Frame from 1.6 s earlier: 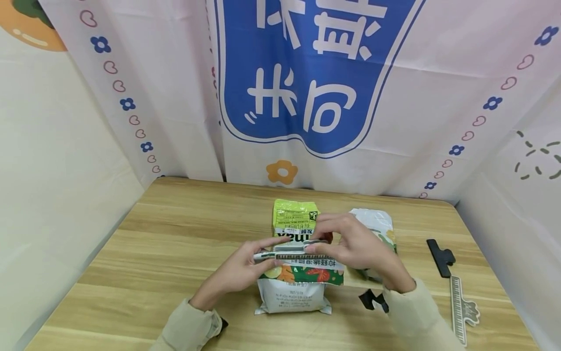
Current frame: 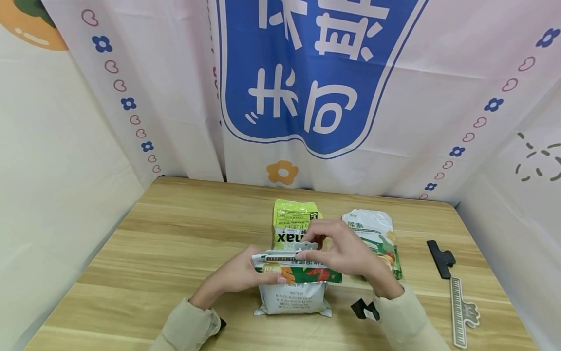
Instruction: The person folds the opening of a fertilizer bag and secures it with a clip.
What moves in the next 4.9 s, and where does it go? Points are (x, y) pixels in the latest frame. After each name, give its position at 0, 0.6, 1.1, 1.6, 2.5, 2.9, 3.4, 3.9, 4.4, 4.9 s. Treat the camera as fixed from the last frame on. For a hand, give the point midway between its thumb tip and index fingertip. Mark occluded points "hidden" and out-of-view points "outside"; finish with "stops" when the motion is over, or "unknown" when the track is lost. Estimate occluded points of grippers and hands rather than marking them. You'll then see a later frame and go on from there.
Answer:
white fertilizer bag with a green fruit-print band: (295, 287) (295, 288) (295, 290) (295, 289) (294, 288) (294, 287) (293, 285) (293, 284) (291, 285) (285, 281)
long silver metal clip: (295, 257) (295, 259) (295, 260) (297, 258) (300, 259) (299, 255) (298, 254) (297, 252) (296, 251) (289, 246)
left hand: (279, 273) (279, 273) (280, 271) (280, 271) (281, 270) (279, 267) (276, 264) (272, 266) (270, 267) (264, 263)
right hand: (292, 254) (289, 253) (289, 254) (295, 250) (304, 273) (301, 271) (301, 271) (299, 269) (297, 268) (291, 265)

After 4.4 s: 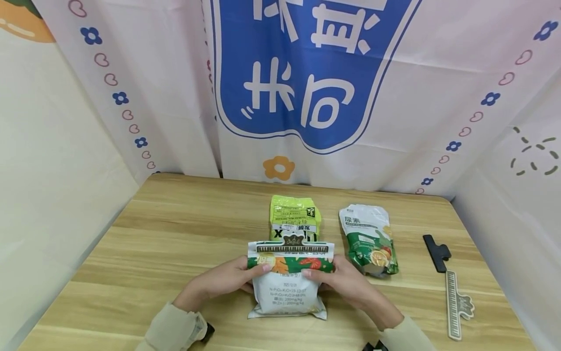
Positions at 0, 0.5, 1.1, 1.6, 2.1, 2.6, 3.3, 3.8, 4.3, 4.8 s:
white fertilizer bag with a green fruit-print band: (288, 281) (282, 277) (271, 269) (259, 260) (248, 249) (241, 241) (234, 233) (228, 228) (221, 228) (220, 227)
long silver metal clip: (293, 248) (286, 243) (275, 233) (264, 220) (255, 209) (245, 204) (238, 199) (233, 197) (229, 200) (229, 201)
left hand: (267, 263) (261, 260) (249, 252) (237, 241) (227, 234) (217, 227) (209, 221) (203, 218) (198, 219) (198, 218)
right hand: (294, 264) (288, 262) (276, 252) (265, 243) (257, 234) (247, 228) (237, 227) (230, 224) stops

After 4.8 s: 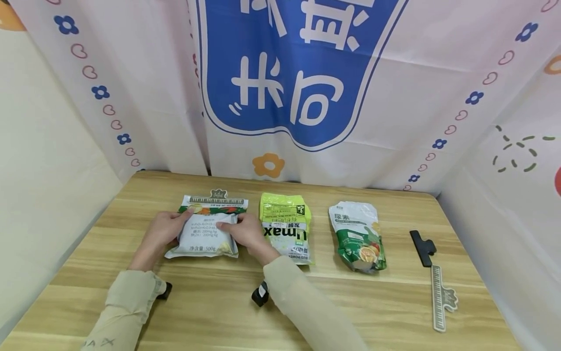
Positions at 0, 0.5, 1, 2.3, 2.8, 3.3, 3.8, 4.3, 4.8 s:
left hand: (185, 218) (184, 218) (183, 217) (184, 200) (221, 205) (236, 210) (245, 214) (257, 225) (257, 228)
right hand: (215, 224) (216, 223) (216, 224) (239, 213) (274, 209) (304, 214) (303, 224) (297, 226) (293, 227)

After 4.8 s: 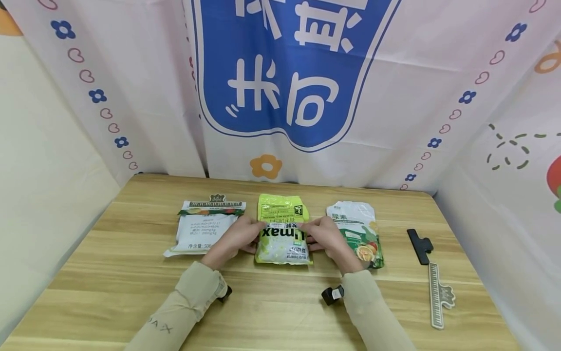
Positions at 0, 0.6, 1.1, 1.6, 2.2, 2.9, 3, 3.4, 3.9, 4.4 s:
lime-green Umax fertilizer bag: (283, 229) (283, 230) (283, 229) (284, 230) (283, 230) (283, 234) (284, 235) (285, 245) (286, 258) (284, 267)
left hand: (255, 229) (257, 231) (256, 230) (256, 231) (258, 229) (255, 227) (255, 227) (260, 247) (262, 257) (258, 266)
right hand: (291, 227) (291, 228) (291, 229) (292, 229) (294, 226) (290, 234) (292, 236) (296, 247) (295, 253) (299, 269)

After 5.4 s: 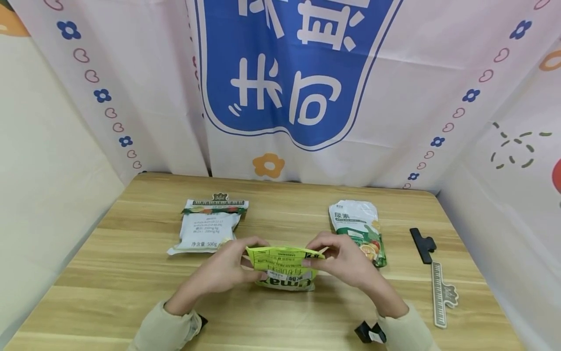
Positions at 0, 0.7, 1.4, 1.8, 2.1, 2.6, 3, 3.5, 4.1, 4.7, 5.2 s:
left hand: (261, 265) (270, 250) (266, 248) (252, 250) (245, 246) (240, 245) (246, 248) (250, 247) (261, 233) (264, 255) (276, 257)
right hand: (296, 260) (296, 257) (314, 254) (312, 255) (307, 256) (305, 255) (305, 254) (296, 245) (293, 256) (293, 256) (294, 262)

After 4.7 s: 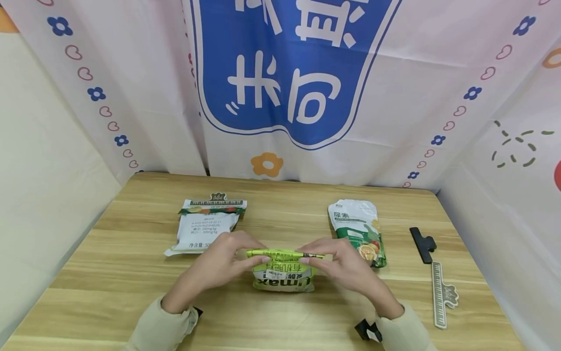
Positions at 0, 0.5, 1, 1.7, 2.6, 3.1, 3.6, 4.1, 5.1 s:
left hand: (262, 256) (275, 258) (274, 263) (275, 262) (275, 253) stops
right hand: (292, 257) (293, 264) (294, 261) (296, 264) (298, 254) (317, 244) (343, 231) (366, 221) (401, 215)

